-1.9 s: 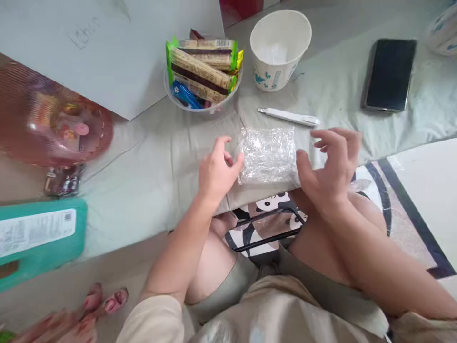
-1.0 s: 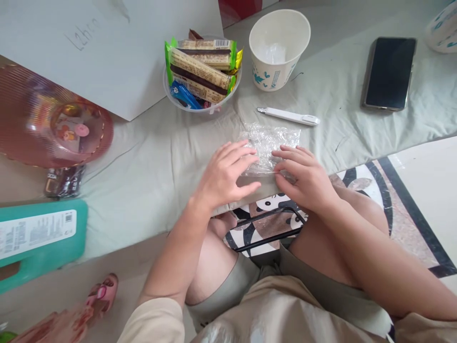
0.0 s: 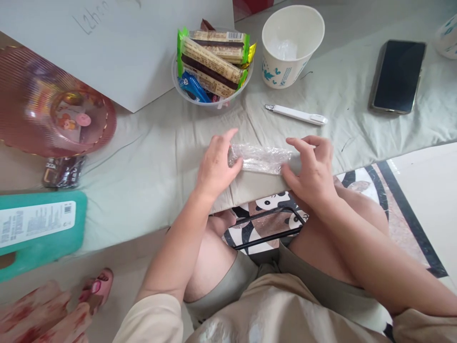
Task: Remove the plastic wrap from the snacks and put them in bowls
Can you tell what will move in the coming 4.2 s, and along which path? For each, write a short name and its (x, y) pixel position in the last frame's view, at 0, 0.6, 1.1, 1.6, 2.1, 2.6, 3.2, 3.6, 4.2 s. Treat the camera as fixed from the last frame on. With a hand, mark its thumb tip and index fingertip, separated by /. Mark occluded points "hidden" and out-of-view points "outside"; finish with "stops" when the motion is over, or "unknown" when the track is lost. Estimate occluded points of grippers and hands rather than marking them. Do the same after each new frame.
small clear plastic wrap: (262, 158) (260, 158) (245, 139) (243, 139) (233, 131) (233, 131) (236, 134) (241, 136) (248, 150)
left hand: (236, 158)/(238, 135) (246, 175)/(251, 151) (249, 148)/(256, 154) (244, 143)/(235, 163) (234, 138)/(231, 159) (236, 133)/(237, 147) (238, 137)/(238, 154) (241, 140)/(241, 158) (242, 148)/(241, 148)
right hand: (287, 162)/(284, 142) (274, 171)/(271, 176) (267, 160)/(266, 141) (247, 140)/(250, 136) (249, 146)/(254, 143) (255, 137)/(260, 139) (253, 136)/(265, 132) (254, 136)/(265, 129) (247, 148)/(250, 149)

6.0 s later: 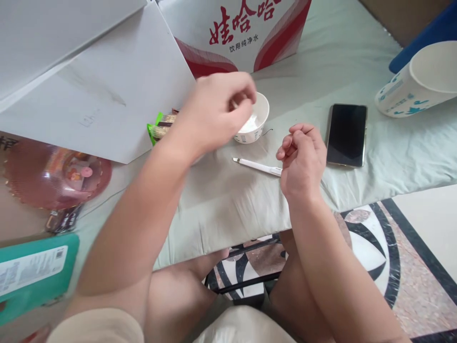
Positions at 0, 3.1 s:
left hand: (235, 99)/(217, 108) (134, 167)/(149, 185)

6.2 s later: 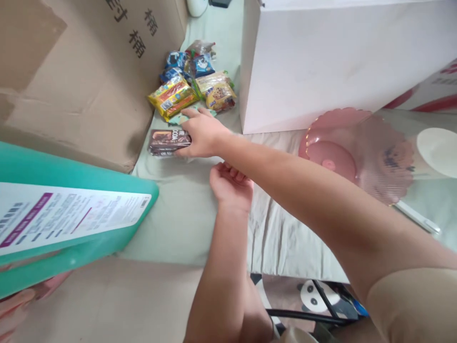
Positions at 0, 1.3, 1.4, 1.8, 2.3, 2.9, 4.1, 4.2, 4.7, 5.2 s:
bunch of brown chocolate bars: (169, 143) outside outside outside (428, 241) (396, 226) (382, 238) (392, 243) (371, 234) (375, 247)
large clear plastic wrap: (169, 142) (411, 242) (420, 241) (398, 230) (383, 225) (365, 215) (357, 222) (362, 225) (338, 214) (365, 241)
white utility knife: (417, 216) (417, 216) (417, 216) (417, 216) (417, 216) (417, 216) (363, 239) (360, 238) (380, 231) (425, 219)
left hand: (223, 162)/(223, 173) outside/(389, 237) outside/(399, 230) (432, 248)/(370, 211) (385, 234)/(350, 198) (371, 239)/(363, 202) (354, 246)/(354, 232) (368, 248)/(352, 230) (360, 236)/(306, 201) (343, 240)/(345, 216)
right hand: (170, 154)/(183, 140) (431, 287)/(396, 242) (426, 276)/(411, 244) (387, 262)/(413, 262) (396, 271)/(410, 273) (421, 219)/(419, 213) (375, 256)/(369, 267) (373, 259)/(370, 275) (398, 254)/(387, 262) (431, 230)/(420, 214)

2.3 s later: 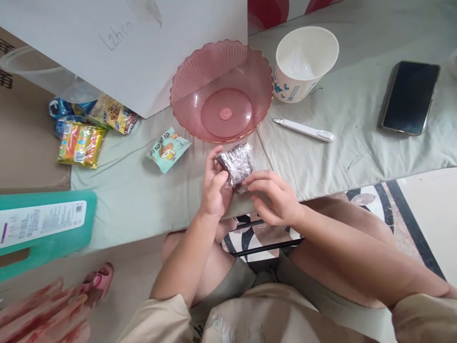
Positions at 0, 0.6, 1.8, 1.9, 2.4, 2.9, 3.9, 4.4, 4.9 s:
bunch of brown chocolate bars: (236, 166) (240, 160) (230, 173) (224, 176) (186, 176) (243, 182) (240, 190) (236, 185) (238, 185)
large clear plastic wrap: (236, 163) (240, 158) (230, 168) (225, 169) (190, 169) (250, 180) (239, 178) (237, 170) (238, 169)
white utility knife: (303, 130) (303, 130) (249, 181) (247, 180) (272, 166) (313, 139) (322, 139) stops
left hand: (232, 170)/(221, 148) (250, 176)/(236, 147) (237, 187)/(230, 176) (234, 186)/(221, 176) (192, 181)/(172, 167) (236, 186)/(223, 166) (208, 186)/(201, 173) (198, 166)/(179, 155) (199, 186)/(191, 159)
right hand: (257, 196)/(246, 195) (282, 143)/(280, 138) (245, 190)/(250, 200) (245, 193)/(251, 205) (271, 181)/(274, 190) (303, 149)/(297, 137) (274, 180)/(272, 177) (243, 197)/(240, 169) (245, 197)/(243, 176)

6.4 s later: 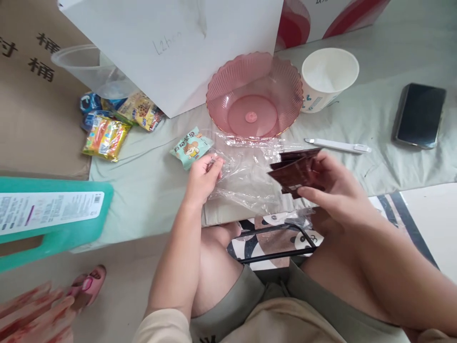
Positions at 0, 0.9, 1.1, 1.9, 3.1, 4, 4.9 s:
bunch of brown chocolate bars: (296, 171) (256, 121) stops
large clear plastic wrap: (246, 173) (262, 181) (264, 184) (303, 186) (280, 190) (270, 191) (266, 188)
left hand: (224, 160)/(223, 165) (230, 165)/(228, 171) (229, 163)/(229, 167) (265, 208)/(265, 210) (236, 183)/(226, 187) (229, 180)/(228, 174) (228, 186)/(222, 168)
right hand: (294, 189)/(297, 166) (289, 119)/(282, 112) (304, 237)/(297, 201) (345, 197)/(344, 201) (323, 182)/(326, 193) (322, 186)/(321, 180) (295, 199)/(289, 188)

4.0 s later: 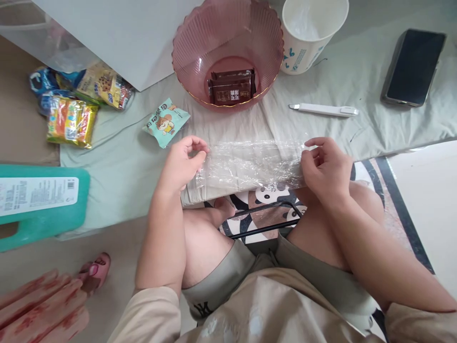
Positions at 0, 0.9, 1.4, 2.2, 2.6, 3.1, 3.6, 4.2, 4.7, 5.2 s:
large clear plastic wrap: (251, 165) (246, 161) (247, 163) (238, 185) (243, 132) (243, 136) (256, 159) (253, 159) (246, 153) (254, 156)
left hand: (208, 156)/(206, 149) (207, 162)/(199, 144) (209, 162)/(197, 139) (208, 165)/(195, 115) (235, 140)/(232, 137) (228, 142)/(219, 138) (233, 140)/(230, 141) (218, 150)/(229, 149) (227, 151)/(231, 133) (234, 153)/(233, 133)
right hand: (304, 155)/(303, 149) (277, 171)/(270, 159) (278, 171)/(272, 160) (240, 188)/(246, 179) (251, 138)/(260, 137) (257, 143)/(257, 140) (268, 143)/(264, 153) (270, 129)/(267, 134) (267, 143)/(257, 120) (258, 144)/(264, 143)

